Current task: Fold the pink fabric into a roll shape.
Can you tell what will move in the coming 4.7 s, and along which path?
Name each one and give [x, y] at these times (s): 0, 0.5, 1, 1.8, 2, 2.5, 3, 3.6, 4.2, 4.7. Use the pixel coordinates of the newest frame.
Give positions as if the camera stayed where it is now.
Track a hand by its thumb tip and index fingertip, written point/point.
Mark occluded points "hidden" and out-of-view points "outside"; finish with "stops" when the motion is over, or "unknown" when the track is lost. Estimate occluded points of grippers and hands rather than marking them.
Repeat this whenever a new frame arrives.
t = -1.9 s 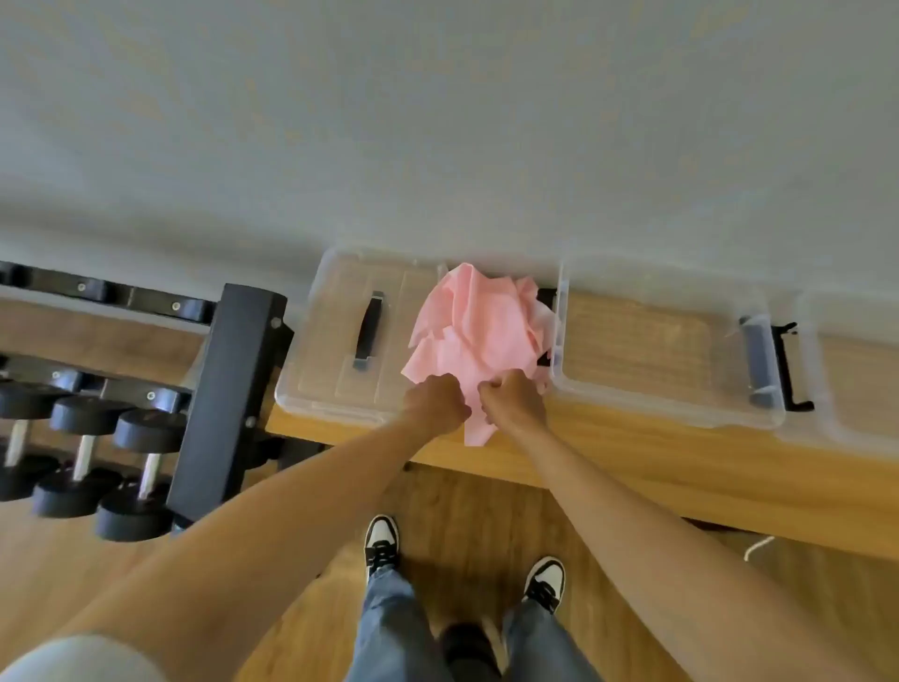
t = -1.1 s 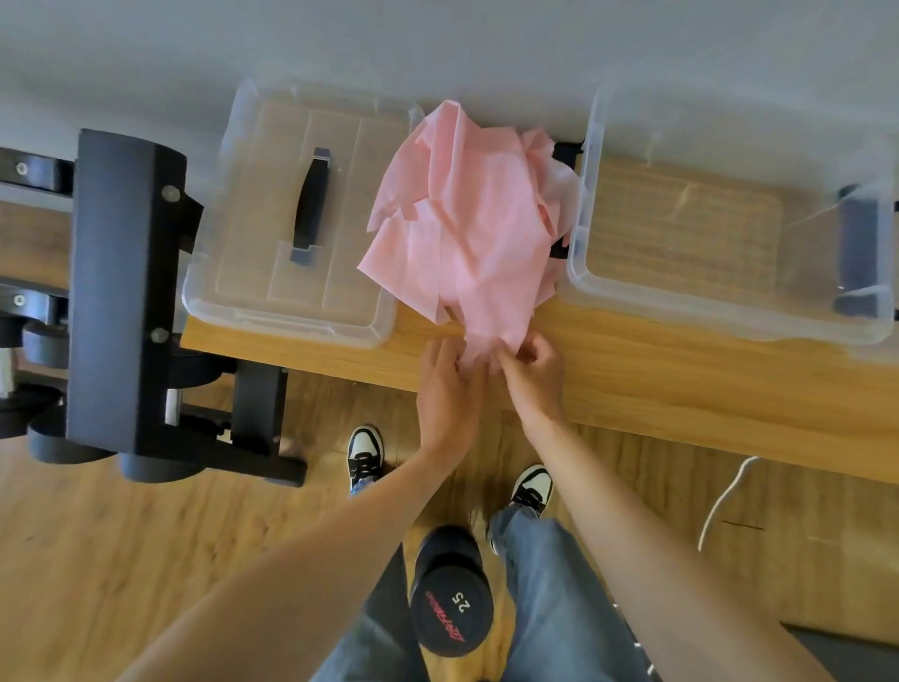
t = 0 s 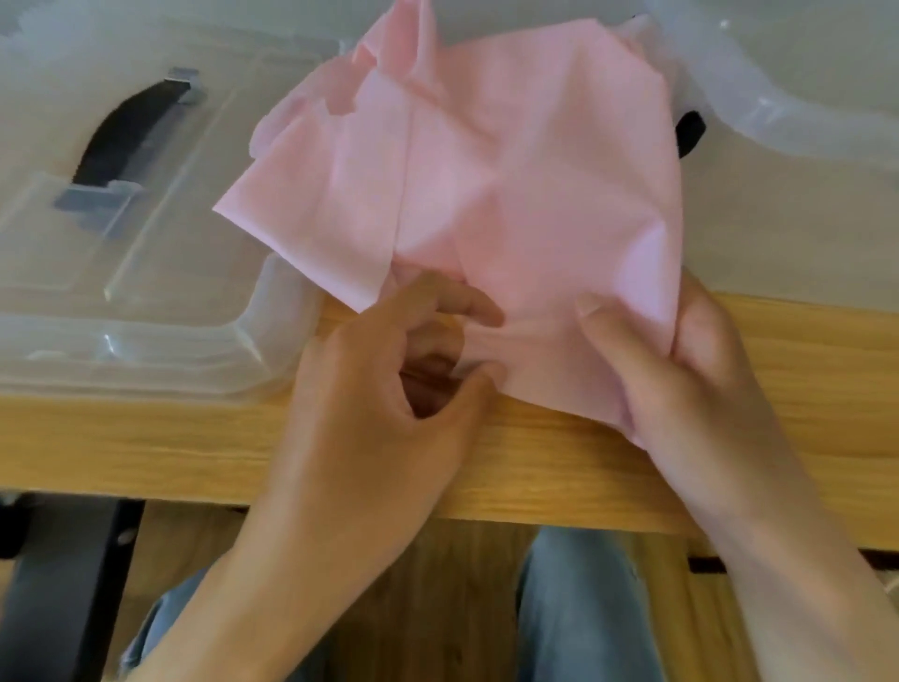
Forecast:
pink fabric strip: [506, 218] [507, 218] [514, 279] [558, 540] [547, 584] [514, 467] [499, 434] [487, 488] [477, 512] [492, 511]
left hand: [507, 370]/[511, 318] [472, 357]/[494, 352] [439, 431]/[423, 374] outside outside outside/[406, 653] [414, 643]/[416, 632] [397, 680]/[412, 654] outside/[382, 671] outside/[400, 670]
right hand: [587, 295]/[568, 262] [684, 282]/[699, 256] [657, 372]/[696, 303] [661, 637]/[662, 656] outside [626, 640]/[607, 634] [561, 589]/[559, 603] [562, 620]/[561, 599] outside/[542, 635] [575, 643]/[578, 625]

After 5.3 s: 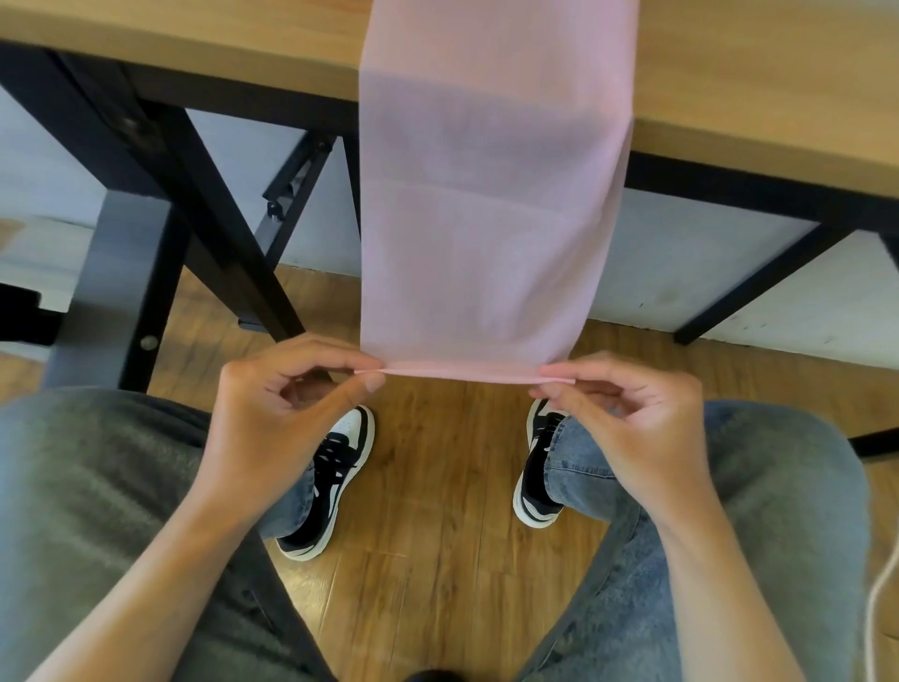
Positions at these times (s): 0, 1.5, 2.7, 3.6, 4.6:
pink fabric strip: [489, 197] [474, 211] [484, 211] [479, 229] [486, 234]
left hand: [375, 379]/[377, 355] [361, 390]/[358, 357] [373, 386]/[381, 363] [357, 429]/[354, 397] [365, 436]/[373, 404]
right hand: [545, 392]/[545, 370] [526, 400]/[522, 388] [538, 393]/[531, 383] [525, 436]/[530, 430] [496, 461]/[495, 434]

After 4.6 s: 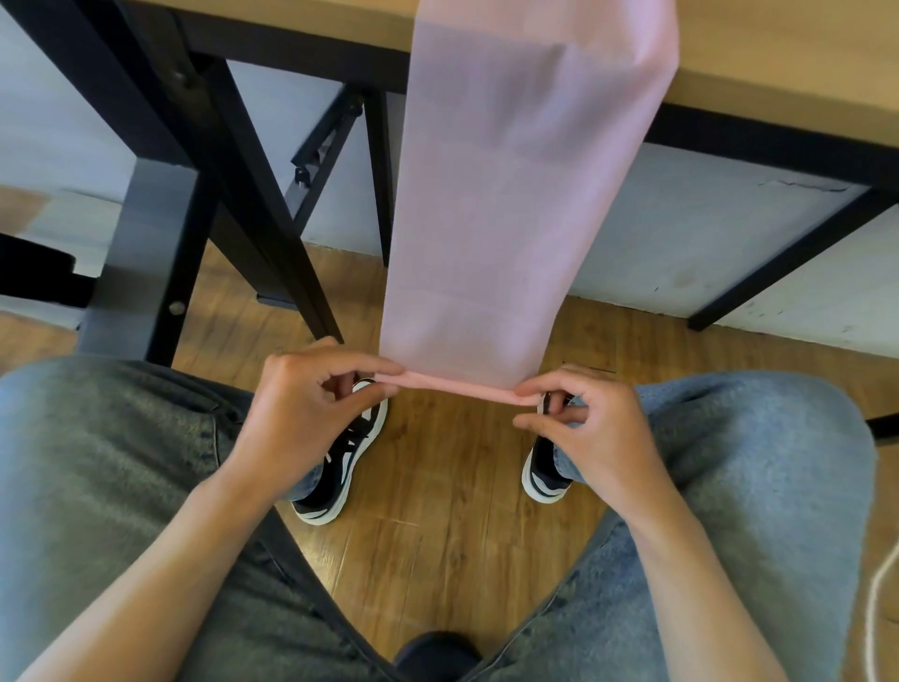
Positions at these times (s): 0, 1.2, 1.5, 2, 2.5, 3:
pink fabric strip: [513, 197] [517, 110] [535, 30] outside outside outside
left hand: [391, 389]/[399, 359] [375, 314]/[381, 277] [388, 236]/[390, 183] outside unknown
right hand: [513, 420]/[513, 394] [586, 341]/[590, 303] [632, 245]/[644, 222] outside outside outside

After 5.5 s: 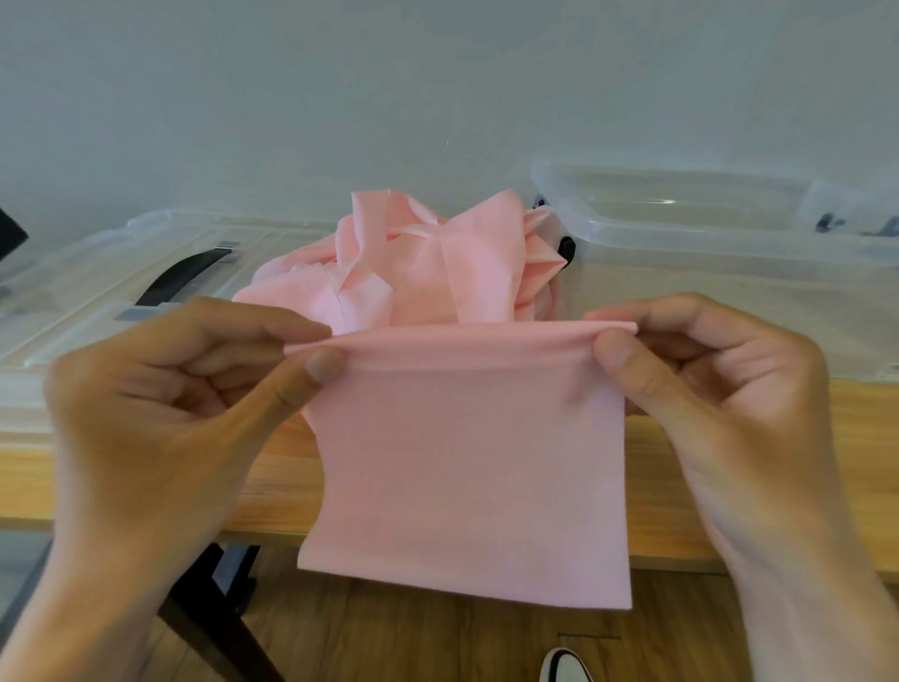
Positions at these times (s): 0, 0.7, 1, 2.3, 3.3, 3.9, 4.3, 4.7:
pink fabric strip: [464, 394] [469, 389] [475, 392] [459, 377] [444, 376] [451, 376] [452, 389] [461, 381]
right hand: [605, 343]/[588, 321] [606, 354]/[599, 320] [618, 348]/[608, 329] [603, 361]/[589, 314] [602, 352]/[588, 331] [619, 378]/[596, 329] [614, 367]/[594, 345] [617, 378]/[600, 347]

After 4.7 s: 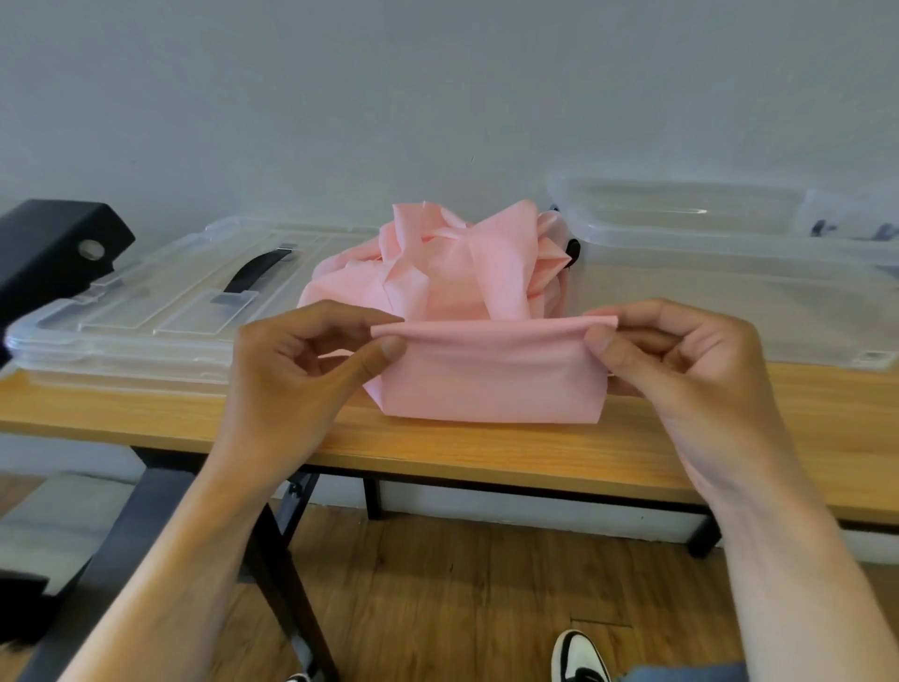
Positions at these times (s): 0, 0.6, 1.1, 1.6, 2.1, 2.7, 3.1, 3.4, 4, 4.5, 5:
pink fabric strip: [480, 340] [477, 344] [476, 349] [475, 340] [494, 336] [492, 349] [489, 352] [498, 342] [507, 370] [493, 349] [497, 347]
left hand: [394, 342]/[394, 316] [393, 349]/[393, 310] [392, 341]/[396, 318] [392, 341]/[400, 324] [412, 332]/[417, 315] [415, 367]/[417, 332] [415, 354]/[420, 326] [410, 337]/[406, 310] [429, 353]/[429, 344] [396, 362]/[408, 323] [396, 340]/[405, 306]
right hand: [595, 337]/[585, 318] [584, 353]/[571, 321] [589, 341]/[573, 322] [598, 333]/[588, 326] [641, 340]/[622, 315] [626, 367]/[611, 345] [623, 357]/[605, 347] [661, 338]/[651, 321] [626, 355]/[620, 362] [625, 375]/[600, 324] [656, 358]/[638, 321]

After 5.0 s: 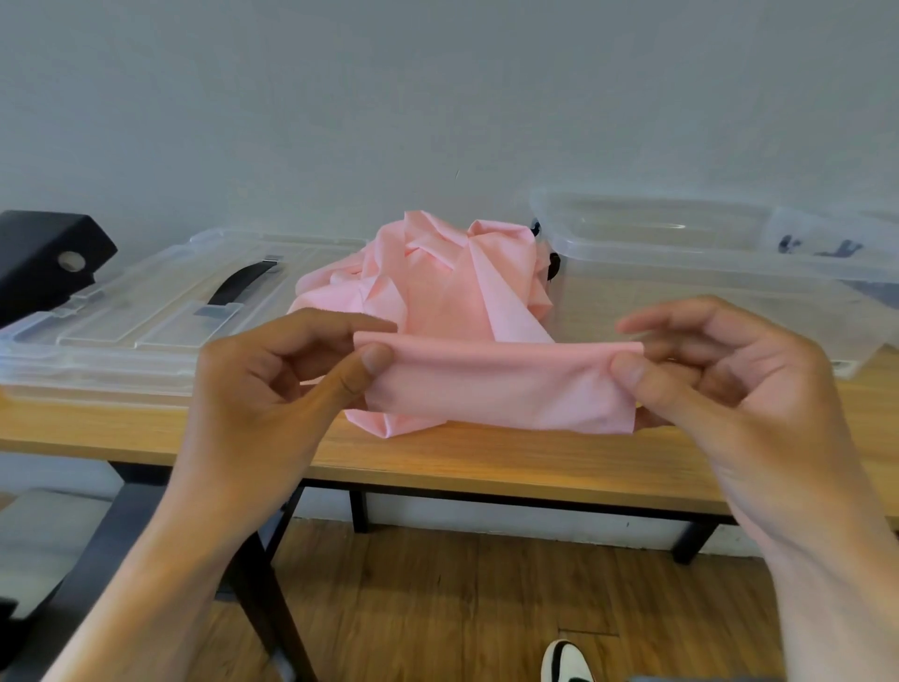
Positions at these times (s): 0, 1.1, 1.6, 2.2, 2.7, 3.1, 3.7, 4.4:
pink fabric strip: [478, 360] [493, 367] [488, 359] [491, 376] [494, 373] [488, 370] stops
left hand: [380, 353]/[389, 320] [425, 392]/[423, 350] [408, 349]/[402, 355] [407, 353]/[398, 368] [401, 347]/[400, 329] [400, 369]/[408, 332] [411, 375]/[410, 335] [421, 372]/[418, 341]
right hand: [628, 370]/[612, 334] [652, 351]/[649, 304] [635, 354]/[628, 335] [621, 321]/[621, 345] [625, 340]/[623, 362] [643, 367]/[624, 343] [611, 355]/[655, 320] [649, 346]/[640, 316]

